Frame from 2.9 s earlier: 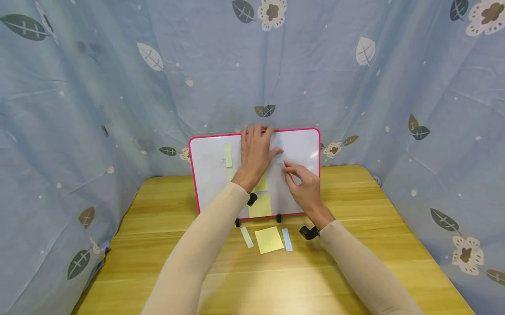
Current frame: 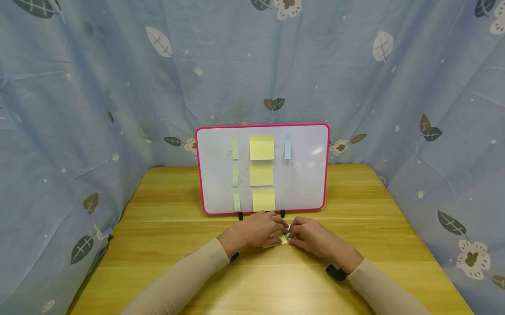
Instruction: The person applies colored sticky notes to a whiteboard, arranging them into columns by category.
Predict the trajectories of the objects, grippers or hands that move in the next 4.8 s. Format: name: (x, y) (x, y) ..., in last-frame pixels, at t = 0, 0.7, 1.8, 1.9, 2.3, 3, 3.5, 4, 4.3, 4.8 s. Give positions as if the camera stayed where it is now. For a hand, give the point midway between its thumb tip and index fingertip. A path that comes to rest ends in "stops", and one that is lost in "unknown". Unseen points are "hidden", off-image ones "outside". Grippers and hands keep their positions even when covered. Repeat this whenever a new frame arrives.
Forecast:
narrow blue sticky note: (288, 234) (290, 233) (289, 231) (289, 232) (289, 235) (292, 235) (294, 228) (294, 221) (298, 206) (298, 193)
right hand: (287, 242) (287, 239) (289, 238) (289, 237) (290, 239) (291, 235) (295, 222) (296, 211) (302, 199) (304, 194)

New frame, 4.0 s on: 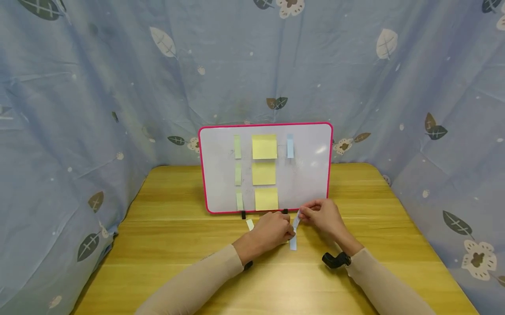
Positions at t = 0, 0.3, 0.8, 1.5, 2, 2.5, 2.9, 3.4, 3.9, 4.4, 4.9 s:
narrow blue sticky note: (297, 220) (300, 205) (301, 192) (298, 180) (295, 171) (291, 172) stops
left hand: (291, 236) (291, 235) (293, 234) (284, 190) (282, 145) (287, 140) (288, 143) (290, 146) (292, 143) (293, 149) (290, 153)
right hand: (299, 210) (305, 198) (306, 193) (300, 190) (295, 184) (291, 181) (290, 181) (289, 183) stops

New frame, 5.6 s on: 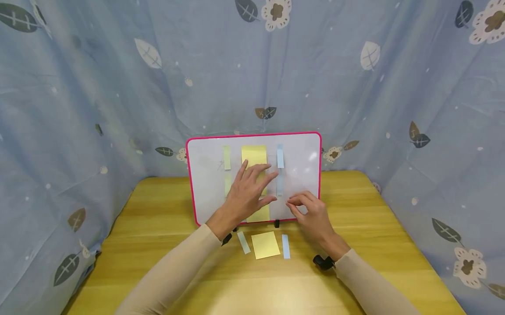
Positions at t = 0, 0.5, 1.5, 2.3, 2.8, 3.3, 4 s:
left hand: (275, 187) (277, 212) (271, 250) (273, 254) stops
right hand: (286, 205) (294, 220) (283, 250) (282, 253) (282, 251) (282, 251) (278, 249)

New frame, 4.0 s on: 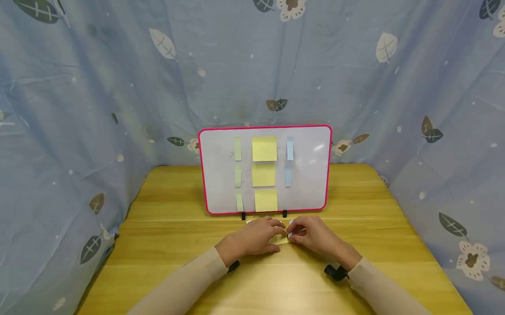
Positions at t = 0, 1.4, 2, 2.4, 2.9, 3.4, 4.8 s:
narrow blue sticky note: (290, 228) (292, 228) (294, 230) (293, 226) (294, 219) (297, 206) (300, 195)
left hand: (281, 244) (285, 245) (289, 247) (290, 249) (291, 250) (291, 249) (284, 202)
right hand: (286, 238) (291, 236) (292, 228) (292, 222) (291, 212) (296, 202) (302, 204)

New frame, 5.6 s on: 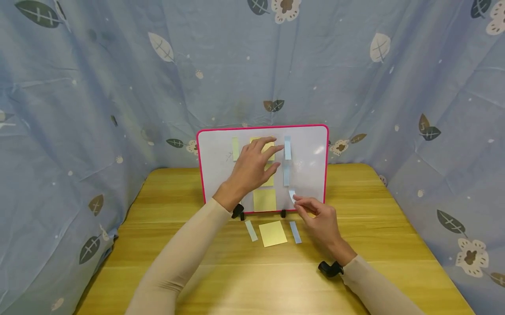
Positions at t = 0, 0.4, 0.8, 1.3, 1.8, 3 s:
left hand: (279, 155) (282, 160) (285, 170) (285, 171) (286, 172) (289, 178)

